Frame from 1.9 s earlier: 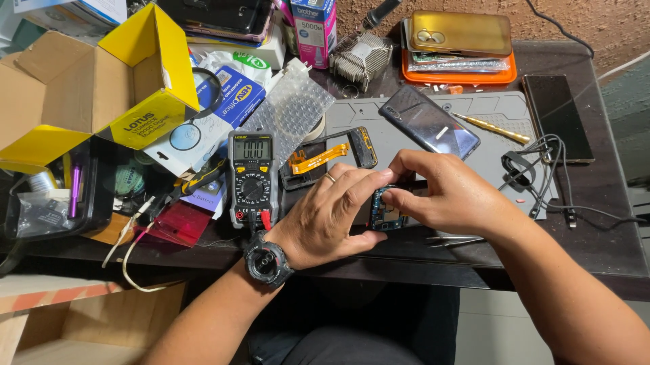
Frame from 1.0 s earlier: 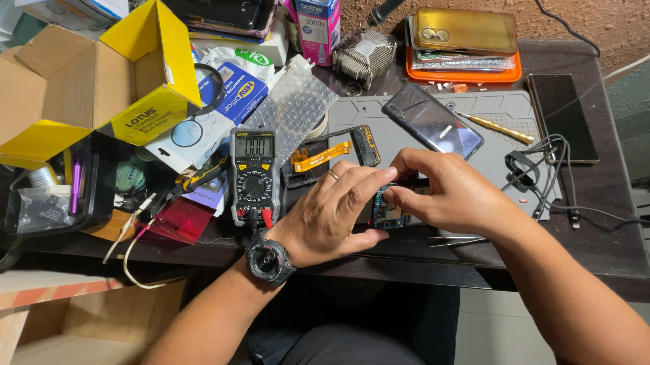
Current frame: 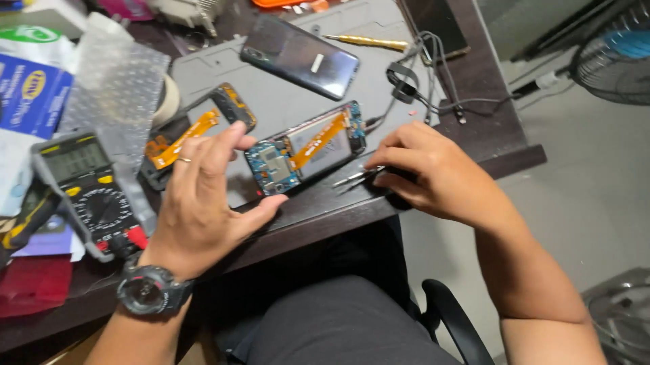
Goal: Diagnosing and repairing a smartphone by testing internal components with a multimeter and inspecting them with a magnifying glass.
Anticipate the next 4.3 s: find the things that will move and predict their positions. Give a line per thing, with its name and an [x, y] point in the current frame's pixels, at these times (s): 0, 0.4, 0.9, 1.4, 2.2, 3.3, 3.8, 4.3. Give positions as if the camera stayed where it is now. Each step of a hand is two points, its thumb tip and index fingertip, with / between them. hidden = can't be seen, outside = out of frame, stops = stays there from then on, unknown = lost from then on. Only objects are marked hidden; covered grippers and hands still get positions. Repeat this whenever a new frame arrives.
metal tweezers: [362, 177] [353, 159] [300, 121] [292, 128] [297, 123] [308, 112] [302, 115] [302, 117]
opened smartphone with exposed circuit board: [307, 148] [309, 150] [298, 153] [296, 157] [298, 155] [282, 169] stops
left hand: [282, 190]/[235, 130] [288, 192]/[243, 126] [291, 191]/[233, 113] [292, 193]/[235, 115] [291, 193]/[238, 117] [12, 173]/[31, 176] outside [8, 168]/outside
right hand: [377, 179]/[369, 166] [361, 162]/[357, 154] [311, 119]/[302, 118] [302, 125]/[298, 131] [304, 121]/[303, 123] [324, 109]/[315, 106] [317, 113]/[307, 112] [313, 121]/[316, 116]

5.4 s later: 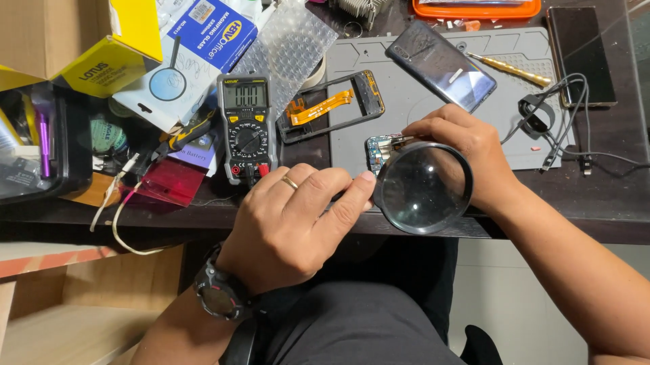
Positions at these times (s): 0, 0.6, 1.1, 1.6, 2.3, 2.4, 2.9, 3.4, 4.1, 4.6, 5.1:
black-rimmed magnifying glass: [424, 188] [425, 190] [421, 187] [424, 191] [412, 190] [405, 181] [374, 148] [422, 191] [432, 193] [429, 191] [426, 189]
metal tweezers: [404, 140] [401, 142] [400, 141] [422, 118] [394, 117] [397, 118] [395, 120] stops
opened smartphone with exposed circuit board: [398, 153] [398, 153] [398, 153] [398, 153] [398, 153] [398, 153] [411, 164] [405, 154] stops
left hand: [366, 196]/[369, 176] [365, 194]/[370, 179] [361, 194]/[369, 178] [359, 191]/[371, 178] [350, 200]/[357, 178] [343, 191]/[350, 171] [312, 163]/[320, 145] [359, 202]/[366, 182] [373, 200]/[376, 183] [369, 200]/[375, 181] [368, 198]/[372, 180]
right hand: [419, 141]/[406, 137] [420, 144]/[403, 142] [410, 147]/[403, 142] [424, 130]/[428, 119] [396, 123]/[392, 116] [410, 123]/[404, 111] [408, 184]/[420, 159] [409, 181]/[400, 129] [410, 170]/[409, 132] [413, 164]/[408, 134] [417, 160]/[409, 133]

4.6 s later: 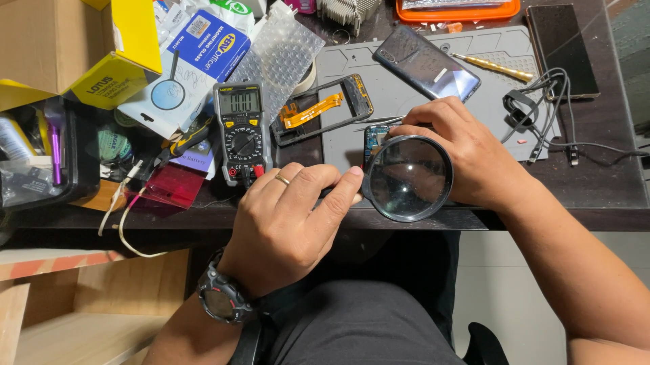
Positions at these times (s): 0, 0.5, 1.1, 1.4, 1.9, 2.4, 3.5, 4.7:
right hand: [401, 159]/[394, 130] [404, 155]/[394, 129] [399, 161]/[398, 136] [399, 164]/[400, 136] [401, 163]/[399, 136] [402, 164]/[398, 140] [399, 163]/[403, 141] [400, 167]/[401, 145]

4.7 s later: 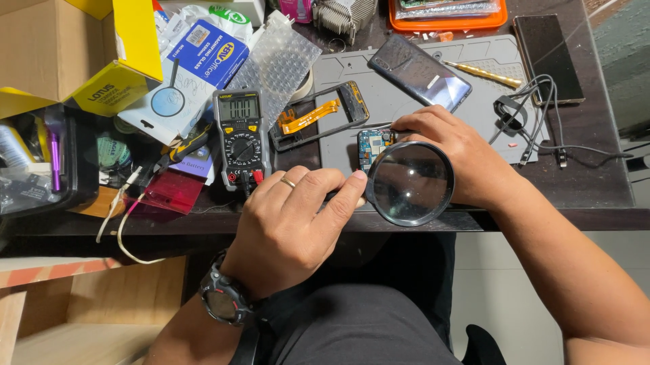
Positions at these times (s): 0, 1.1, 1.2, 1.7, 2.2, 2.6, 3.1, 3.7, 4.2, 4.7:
black-rimmed magnifying glass: [409, 184] [412, 184] [414, 184] [425, 190] [428, 199] [429, 199] [430, 200] [429, 199] [431, 199] [434, 203]
left hand: [356, 191]/[361, 176] [359, 193]/[364, 176] [360, 193]/[365, 176] [359, 194]/[374, 181] [363, 203]/[376, 190] [364, 205]/[378, 188] [371, 205]/[379, 187] [367, 202]/[379, 188] [374, 202]/[380, 188] [376, 209]/[382, 191]
right hand: [395, 170]/[396, 149] [395, 169]/[398, 150] [397, 168]/[398, 151] [397, 165]/[402, 153] [401, 163]/[403, 158] [404, 161]/[407, 157] [403, 161]/[407, 157] [403, 160]/[409, 157] [404, 159]/[416, 159] [404, 157]/[420, 162]

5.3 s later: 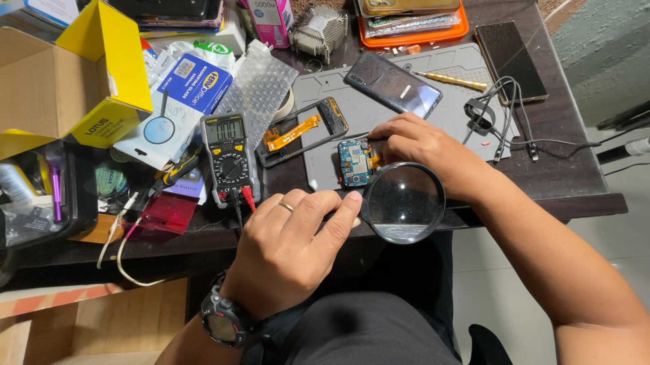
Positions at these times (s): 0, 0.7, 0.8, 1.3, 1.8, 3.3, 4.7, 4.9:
black-rimmed magnifying glass: [403, 203] [404, 203] [404, 203] [403, 203] [403, 203] [401, 204] [260, 129] [91, 58]
opened smartphone with exposed circuit board: [373, 159] [373, 159] [373, 159] [373, 159] [372, 159] [374, 158] [383, 153] [383, 150]
left hand: [351, 212]/[355, 195] [350, 212]/[356, 195] [351, 210]/[356, 195] [349, 211]/[356, 194] [350, 211]/[356, 195] [348, 212]/[354, 195] [232, 165]/[228, 156] [95, 126]/[68, 103]
right hand: [381, 164]/[396, 166] [381, 165]/[396, 167] [381, 165]/[396, 167] [381, 166]/[396, 166] [381, 166]/[396, 167] [381, 167]/[396, 166] [396, 152]/[403, 148] [396, 150]/[406, 147]

